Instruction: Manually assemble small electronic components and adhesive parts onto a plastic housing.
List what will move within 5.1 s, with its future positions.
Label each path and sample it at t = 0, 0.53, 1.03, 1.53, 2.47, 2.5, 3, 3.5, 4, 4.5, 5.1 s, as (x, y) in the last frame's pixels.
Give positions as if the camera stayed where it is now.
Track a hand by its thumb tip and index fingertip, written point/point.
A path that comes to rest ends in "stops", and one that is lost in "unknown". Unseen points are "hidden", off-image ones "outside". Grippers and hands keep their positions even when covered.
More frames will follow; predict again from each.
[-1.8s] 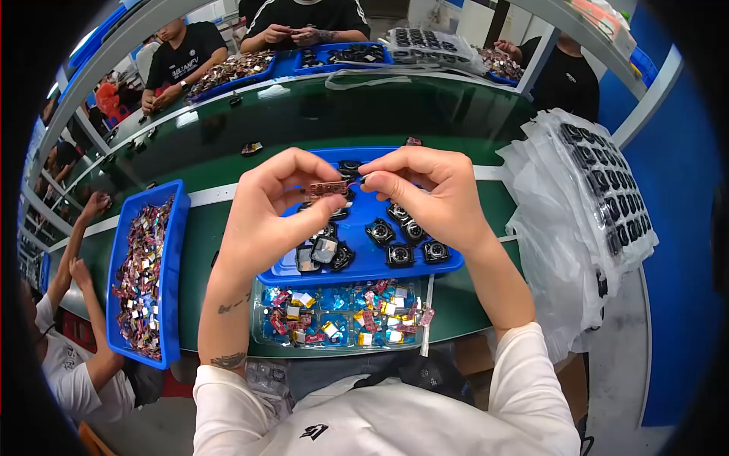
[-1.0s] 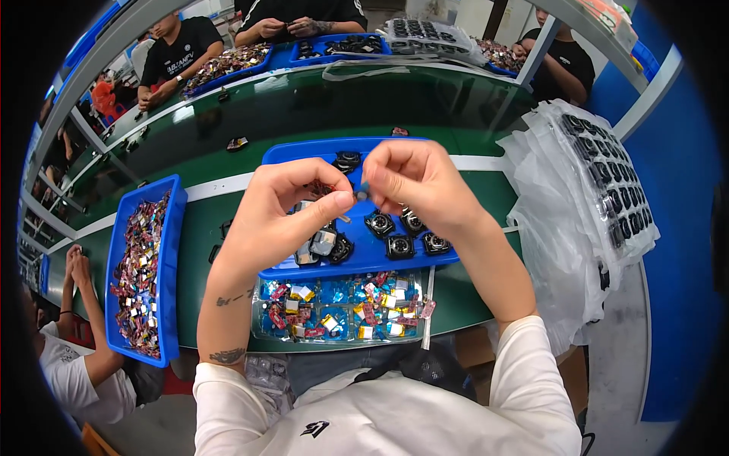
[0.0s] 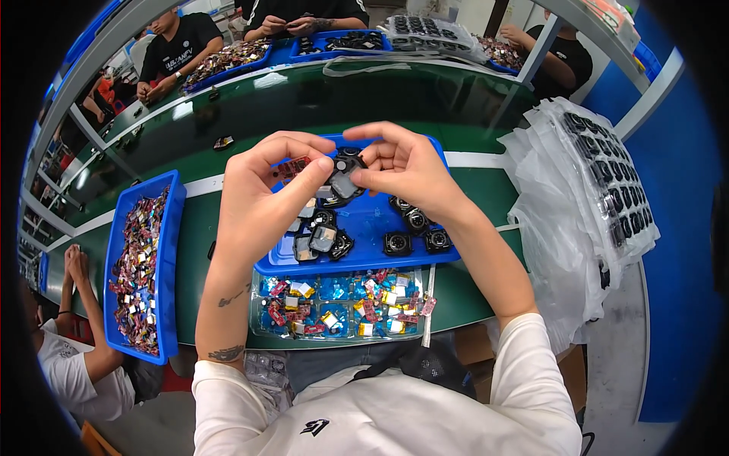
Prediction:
red circuit board with battery and speaker: (294, 170) (308, 180) (307, 178) (341, 162) (353, 155) (352, 154) (465, 127) (429, 141) stops
black plastic watch housing: (345, 177) (353, 176) (351, 173) (364, 161) (357, 158) (356, 157) (469, 128) (428, 142) stops
red circuit board with battery and speaker: hidden hidden hidden hidden hidden hidden hidden hidden (317, 326) (370, 261) (382, 241)
left hand: (328, 158)/(327, 160) (334, 171)/(334, 168) (335, 168)/(331, 165) (344, 172)/(339, 159) (354, 161)/(330, 150) (355, 162)/(330, 150) (287, 123)/(291, 123) (297, 134)/(300, 129) (321, 155)/(324, 152) (359, 246)/(355, 229) (372, 242)/(368, 227)
right hand: (353, 174)/(353, 163) (353, 176)/(343, 155) (350, 175)/(344, 152) (373, 153)/(369, 140) (372, 161)/(379, 145) (372, 162)/(379, 146) (468, 121)/(470, 125) (397, 186)/(391, 180) (334, 334)/(328, 319) (380, 252)/(377, 248) (397, 242)/(390, 238)

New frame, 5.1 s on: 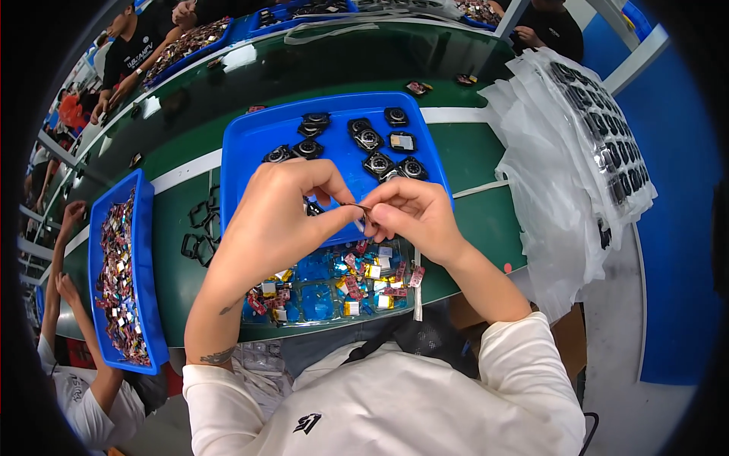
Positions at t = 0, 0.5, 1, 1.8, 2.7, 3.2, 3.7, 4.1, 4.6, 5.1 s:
red circuit board with battery and speaker: (357, 211) (334, 205) (334, 205) (338, 216) (333, 202) (320, 191) (321, 184) (323, 183) (330, 194) (340, 202)
black plastic watch housing: (373, 212) (373, 212) (373, 212) (373, 212) (373, 212) (373, 212) (375, 213) (387, 200) (407, 178) (379, 196)
left hand: (345, 214)/(338, 198) (352, 212)/(345, 211) (358, 213)/(347, 210) (370, 223)/(365, 224) (361, 200)/(358, 205) (359, 193)/(354, 196) (356, 187)/(345, 190) (357, 190)/(347, 190) (360, 198)/(352, 198) (360, 200)/(355, 196)
right hand: (374, 211)/(366, 207) (376, 209)/(372, 195) (385, 217)/(380, 216) (389, 219)/(383, 216) (393, 208)/(386, 203) (383, 196)/(384, 194) (373, 234)/(356, 199) (380, 201)/(371, 175) (390, 181)/(393, 162) (377, 205)/(366, 174)

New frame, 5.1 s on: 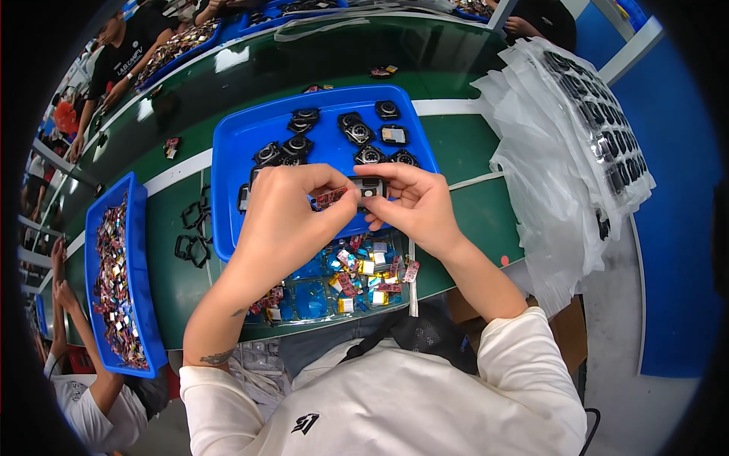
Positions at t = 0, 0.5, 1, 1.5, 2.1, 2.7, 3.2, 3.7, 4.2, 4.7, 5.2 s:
red circuit board with battery and speaker: (329, 197) (328, 196) (353, 181) (375, 192) (373, 170) hidden hidden (460, 77) stops
black plastic watch housing: (369, 189) (366, 197) (377, 188) (392, 190) (379, 168) (455, 83) (475, 63) (461, 78) stops
black housing with circuit board fitted: (383, 71) (383, 71) (383, 71) (383, 71) (383, 71) (383, 73) (372, 69) (364, 74) stops
left hand: (349, 195)/(344, 190) (348, 189)/(338, 188) (357, 188)/(349, 183) (374, 202)/(368, 212) (370, 182)/(338, 181) (348, 92)/(352, 69) (362, 83)/(362, 69) (309, 66)/(303, 72) (213, 288)/(209, 283) (189, 286)/(177, 275) (132, 256)/(118, 236)
right hand: (368, 199)/(356, 168) (362, 201)/(350, 175) (381, 180)/(369, 162) (386, 182)/(383, 169) (383, 169)/(383, 156) (519, 82)/(523, 83) (465, 61)/(473, 62) (421, 121)/(409, 121) (403, 280)/(395, 255) (395, 239)/(393, 226) (431, 211)/(430, 208)

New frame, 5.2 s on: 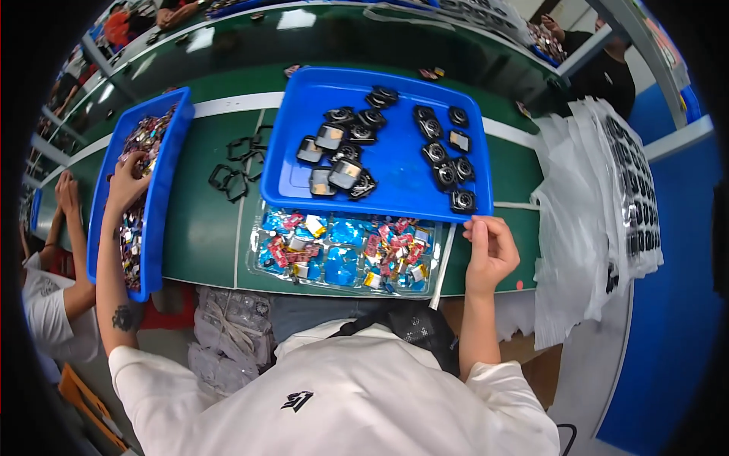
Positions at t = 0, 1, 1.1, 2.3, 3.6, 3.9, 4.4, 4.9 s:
bunch of red circuit boards: (141, 166) (146, 179) (147, 180) (378, 221) (316, 233) (327, 233) (335, 234) (335, 234)
left hand: (152, 175)/(143, 151) (157, 197)/(153, 162) (159, 196)/(155, 162) (368, 244)/(399, 230) (304, 285)/(302, 215) (323, 270)/(319, 223) (134, 220)/(129, 202) (151, 243)/(133, 203)
right hand: (475, 221)/(475, 219) (471, 230)/(470, 228) (471, 231)/(470, 229) (357, 300)/(342, 302) (351, 276)/(334, 242) (350, 279)/(335, 240) (383, 273)/(385, 223) (426, 228)/(430, 208)

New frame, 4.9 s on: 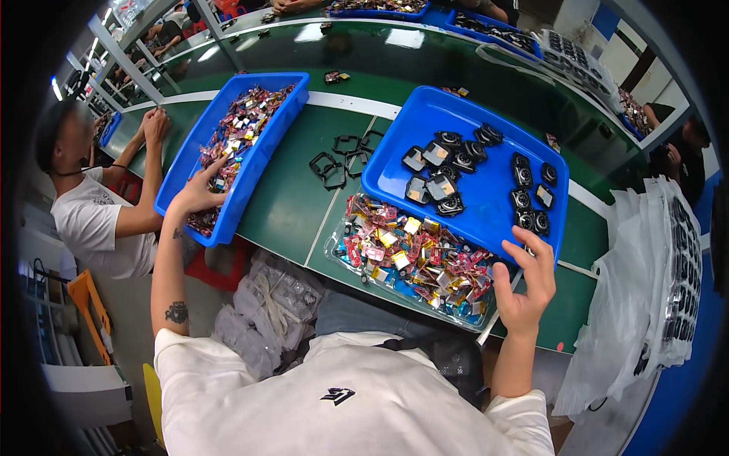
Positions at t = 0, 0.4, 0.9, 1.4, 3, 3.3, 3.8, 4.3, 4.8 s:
bunch of red circuit boards: (222, 177) (230, 165) (283, 128) (498, 275) (447, 251) (460, 263) stops
red circuit board with battery and speaker: hidden hidden hidden hidden (339, 212) (339, 212) (317, 201) (447, 301) (434, 321)
left hand: (233, 197)/(226, 156) (236, 180)/(232, 161) (274, 143)/(290, 114) (478, 287)/(510, 280) (434, 314)/(454, 307) (326, 214)/(334, 196) (314, 210)/(308, 210) (440, 307)/(440, 295) (416, 331)/(434, 312)
right hand: (499, 264)/(508, 246) (505, 261)/(510, 250) (506, 270)/(519, 258) (445, 304)/(435, 296) (498, 242)/(502, 225) (505, 286)/(502, 268) (452, 298)/(456, 274) (451, 305)/(458, 289) (442, 319)/(452, 304)

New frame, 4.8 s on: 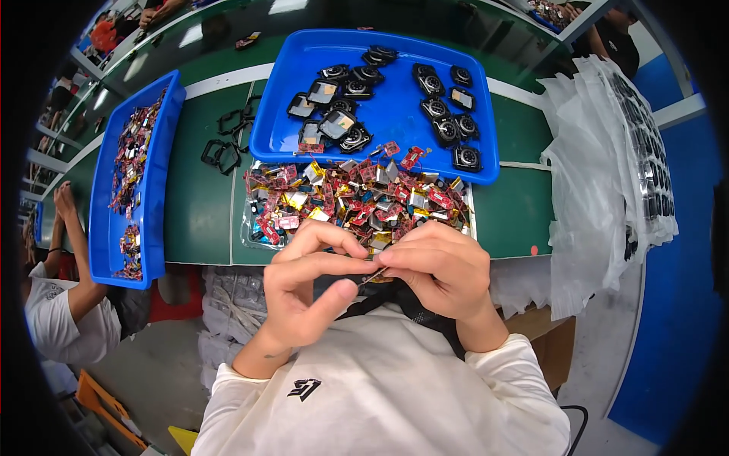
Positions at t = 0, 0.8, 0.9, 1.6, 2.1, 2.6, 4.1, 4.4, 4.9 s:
red circuit board with battery and speaker: (375, 275) (369, 270) (372, 283) (367, 271) (348, 268) (346, 268) (361, 228) (393, 221) (391, 229)
black plastic watch housing: (467, 158) (467, 158) (467, 158) (467, 158) (467, 158) (467, 168) (405, 217) (412, 211) (420, 221)
left hand: (358, 294)/(369, 265) (363, 271)/(357, 258) (385, 286)/(382, 254) (386, 277)/(385, 272) (364, 270)/(361, 270) (365, 273)/(362, 269) (388, 219)/(384, 215) (391, 223)/(393, 206) (380, 244)/(380, 236)
right hand: (384, 268)/(385, 249) (407, 262)/(405, 247) (409, 262)/(408, 245) (403, 282)/(398, 283) (499, 178)/(505, 146) (461, 190)/(457, 163) (400, 232)/(392, 198) (412, 216)/(402, 194) (412, 225)/(414, 202)

